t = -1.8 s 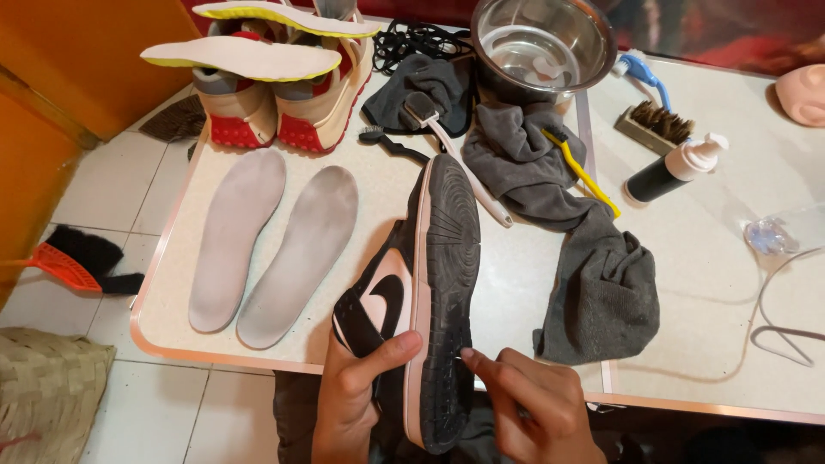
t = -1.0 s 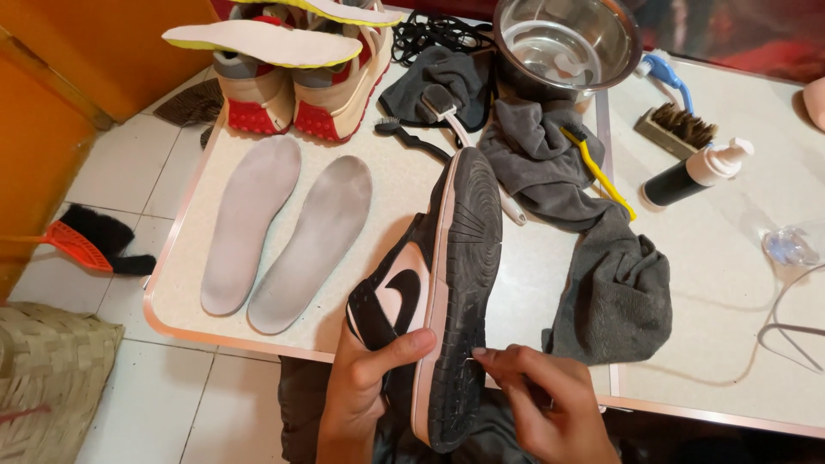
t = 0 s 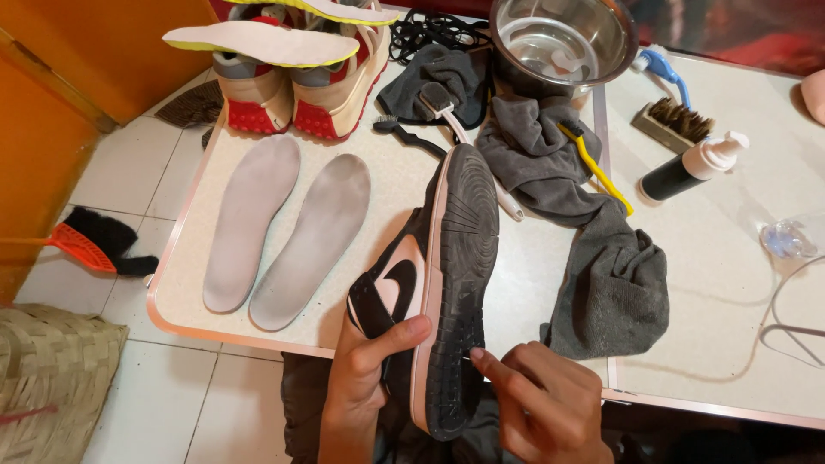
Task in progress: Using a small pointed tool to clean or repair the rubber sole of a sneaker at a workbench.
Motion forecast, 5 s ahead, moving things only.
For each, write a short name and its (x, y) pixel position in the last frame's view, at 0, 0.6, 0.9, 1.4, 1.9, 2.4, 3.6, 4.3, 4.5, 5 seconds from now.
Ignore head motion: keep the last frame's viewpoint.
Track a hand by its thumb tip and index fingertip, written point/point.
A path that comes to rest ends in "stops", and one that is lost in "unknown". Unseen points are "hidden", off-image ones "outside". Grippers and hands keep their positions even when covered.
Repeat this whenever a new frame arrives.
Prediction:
black and white sneaker: (443, 293) (445, 295) (442, 295) (451, 305) (455, 307) (455, 299) (444, 316) (449, 322) (447, 317) (435, 321)
small thin metal pick: (468, 358) (470, 365) (472, 361) (473, 378) (477, 383) (480, 372) (477, 389) hidden hidden hidden
left hand: (431, 321)/(411, 248) (432, 327)/(409, 256) (435, 326)/(411, 251) (446, 338)/(421, 266) (450, 347)/(425, 265) (451, 342)/(421, 261) (457, 361)/(410, 293) (453, 374)/(408, 291) (439, 377)/(395, 291) (426, 381)/(384, 293)
right hand: (499, 365)/(475, 351) (489, 374)/(477, 366) (512, 369)/(478, 353) (496, 383)/(474, 375) (494, 379)/(480, 386) (498, 377)/(483, 374) (478, 388)/(483, 400) (486, 451)/outside (496, 433)/(501, 438) (492, 447)/(503, 420)

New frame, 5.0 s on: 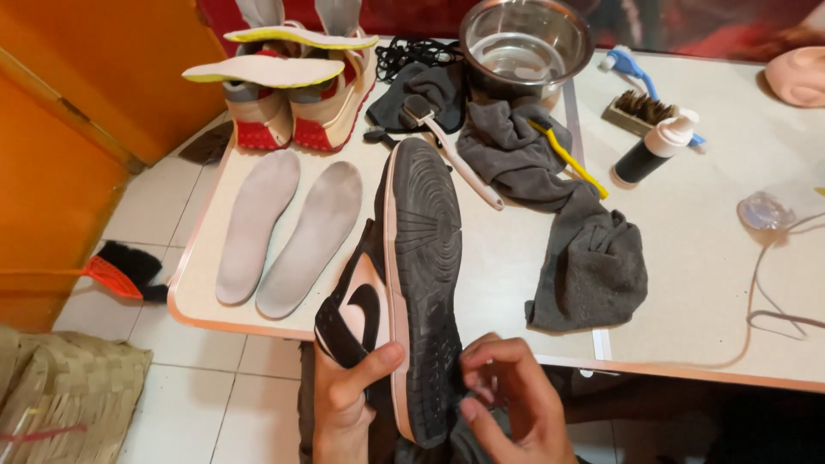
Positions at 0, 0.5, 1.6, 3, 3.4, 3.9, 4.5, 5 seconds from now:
black and white sneaker: (407, 294) (399, 291) (411, 286) (423, 265) (417, 275) (408, 275) (418, 279) (427, 267)
small thin metal pick: hidden hidden hidden (461, 348) (483, 376) (484, 351) (460, 346) (452, 328)
left hand: (398, 343)/(363, 274) (392, 336)/(351, 265) (415, 338)/(369, 264) (429, 326)/(398, 264) (416, 327)/(383, 250) (411, 326)/(375, 252) (401, 314)/(389, 254) (412, 299)/(401, 249)
right hand: (460, 400)/(469, 374) (468, 387)/(459, 352) (460, 375)/(449, 372) (470, 355)/(461, 362) (463, 349)/(493, 393) (486, 352)/(478, 357) (463, 355)/(466, 351) (460, 336)/(457, 336)

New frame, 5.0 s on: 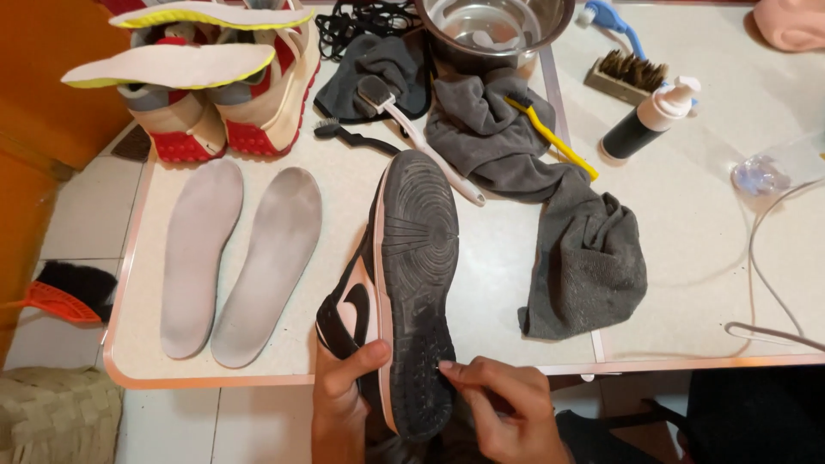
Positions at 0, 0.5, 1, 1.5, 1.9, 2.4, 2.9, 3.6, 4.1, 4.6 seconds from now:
black and white sneaker: (404, 296) (424, 274) (419, 280) (421, 281) (410, 278) (409, 279) (407, 282) (412, 280) (410, 282) (423, 284)
small thin metal pick: (440, 367) (488, 325) (492, 348) (490, 353) (483, 340) (482, 336) (484, 333) (486, 336) (477, 339) (498, 353)
left hand: (389, 342)/(371, 274) (398, 298)/(389, 243) (384, 330)/(381, 272) (383, 373)/(349, 328) (424, 363)/(353, 276) (417, 367)/(353, 293) (415, 363)/(354, 285) (410, 353)/(356, 277) (399, 357)/(361, 297) (402, 340)/(375, 285)
right hand: (450, 376)/(447, 377) (500, 334)/(493, 329) (513, 380)/(490, 344) (526, 393)/(496, 338) (496, 342)/(486, 353) (489, 343)/(491, 357) (492, 330)/(485, 351) (491, 341)/(501, 362) (495, 337)/(478, 344) (492, 351)/(490, 340)

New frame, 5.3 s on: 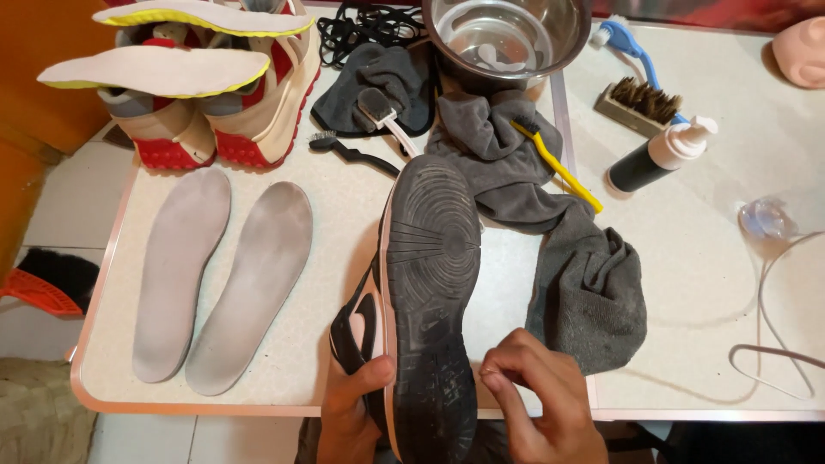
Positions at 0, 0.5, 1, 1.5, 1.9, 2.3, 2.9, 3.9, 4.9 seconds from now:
black and white sneaker: (416, 313) (416, 308) (407, 309) (405, 303) (398, 303) stops
small thin metal pick: (482, 372) (474, 369) (460, 377) (465, 363) (460, 362) (455, 367) (467, 362) (453, 366) (457, 368)
left hand: (398, 351)/(385, 284) (385, 359)/(372, 303) (379, 394)/(354, 335) (398, 374)/(367, 302) (408, 382)/(356, 288) (407, 374)/(351, 288) (395, 377)/(353, 303) (408, 383)/(351, 311) (399, 373)/(346, 296)
right hand: (490, 368)/(490, 378) (489, 367)/(480, 376) (476, 376)/(459, 396) (477, 367)/(468, 381) (483, 363)/(461, 374) (471, 374)/(464, 377) (482, 370)/(471, 373) (465, 384)/(458, 381) (468, 372)/(464, 385)

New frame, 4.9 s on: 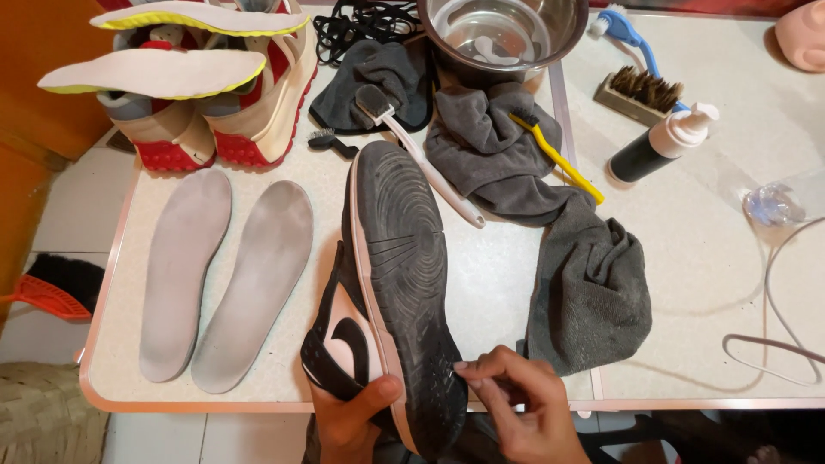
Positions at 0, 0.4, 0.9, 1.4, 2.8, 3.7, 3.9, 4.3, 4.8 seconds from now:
black and white sneaker: (392, 304) (389, 302) (388, 305) (383, 298) (375, 301) (375, 307) (382, 302) (378, 300) (371, 302)
small thin metal pick: (455, 370) (461, 358) (458, 370) (459, 370) (435, 377) (432, 389) (440, 389) (470, 368) (426, 380)
left hand: (397, 377)/(342, 301) (394, 381)/(343, 304) (394, 394)/(334, 315) (393, 386)/(333, 307) (360, 367)/(333, 291) (356, 387)/(330, 307) (358, 375)/(333, 304) (341, 351)/(329, 291) (333, 348)/(323, 290)
right hand: (466, 374)/(462, 387) (474, 367)/(462, 372) (467, 367)/(460, 389) (465, 375)/(466, 385) (452, 374)/(437, 379) (437, 386)/(434, 403) (447, 387)/(440, 396) (487, 378)/(471, 369) (442, 376)/(426, 379)

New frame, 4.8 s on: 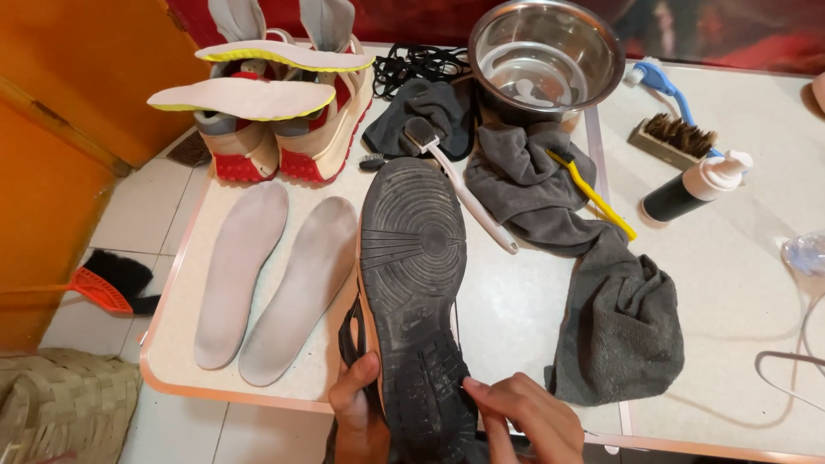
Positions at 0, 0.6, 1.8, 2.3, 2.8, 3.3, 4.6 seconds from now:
black and white sneaker: (407, 314) (412, 311) (416, 311) (420, 315) stops
small thin metal pick: (463, 387) (460, 378) (504, 411) (469, 384) (464, 388) (465, 388) (471, 386)
left hand: (371, 354)/(362, 300) (388, 356)/(374, 300) (387, 359)/(371, 295) (396, 370)/(379, 295) (397, 370)/(378, 294) (398, 371)/(380, 292) (409, 373)/(382, 294)
right hand: (477, 386)/(463, 385) (476, 376)/(462, 384) (519, 426)/(510, 426) (473, 382)/(468, 396) (473, 385)/(470, 399) (471, 386)/(468, 399) (478, 388)/(473, 401)

